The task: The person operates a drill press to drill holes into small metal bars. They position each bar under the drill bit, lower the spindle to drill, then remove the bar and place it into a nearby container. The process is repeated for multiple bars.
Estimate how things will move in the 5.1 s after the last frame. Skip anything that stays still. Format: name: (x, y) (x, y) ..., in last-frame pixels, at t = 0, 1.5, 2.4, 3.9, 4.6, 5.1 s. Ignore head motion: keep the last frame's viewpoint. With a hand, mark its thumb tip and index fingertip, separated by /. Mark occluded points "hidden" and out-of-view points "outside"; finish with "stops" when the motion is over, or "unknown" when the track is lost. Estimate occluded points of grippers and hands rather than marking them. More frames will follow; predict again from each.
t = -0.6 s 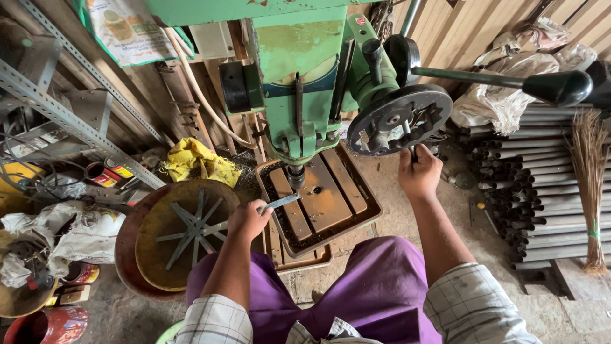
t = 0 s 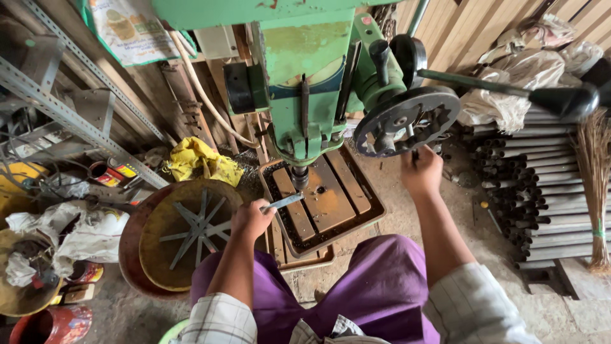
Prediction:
small flat metal bar: (282, 203) (276, 222) (267, 205) (282, 205) stops
drill press feed lever with black knobs: (422, 74) (417, 54) (422, 57) (424, 65) (425, 72) (424, 73)
left hand: (274, 210)/(269, 210) (266, 223)/(251, 228) (262, 206)/(250, 207) (275, 207)/(267, 207) (274, 208)/(266, 208) (272, 213)/(267, 214)
right hand: (405, 148)/(410, 156) (441, 160)/(442, 165) (436, 162)/(445, 175) (417, 156)/(427, 175) (412, 152)/(419, 170) (411, 153)/(417, 165)

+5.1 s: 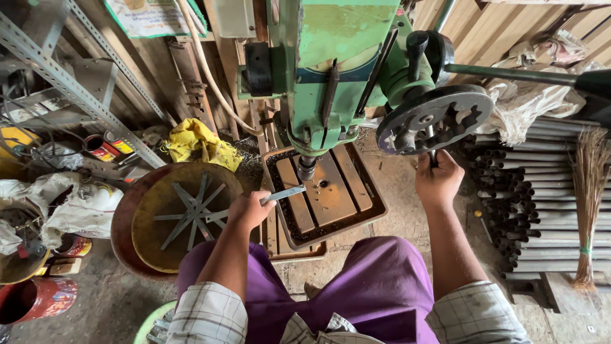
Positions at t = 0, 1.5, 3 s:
left hand: (275, 202)/(269, 203) (275, 202)/(271, 199) (209, 220)/(197, 220)
right hand: (424, 151)/(429, 163) (416, 146)/(417, 155) unknown

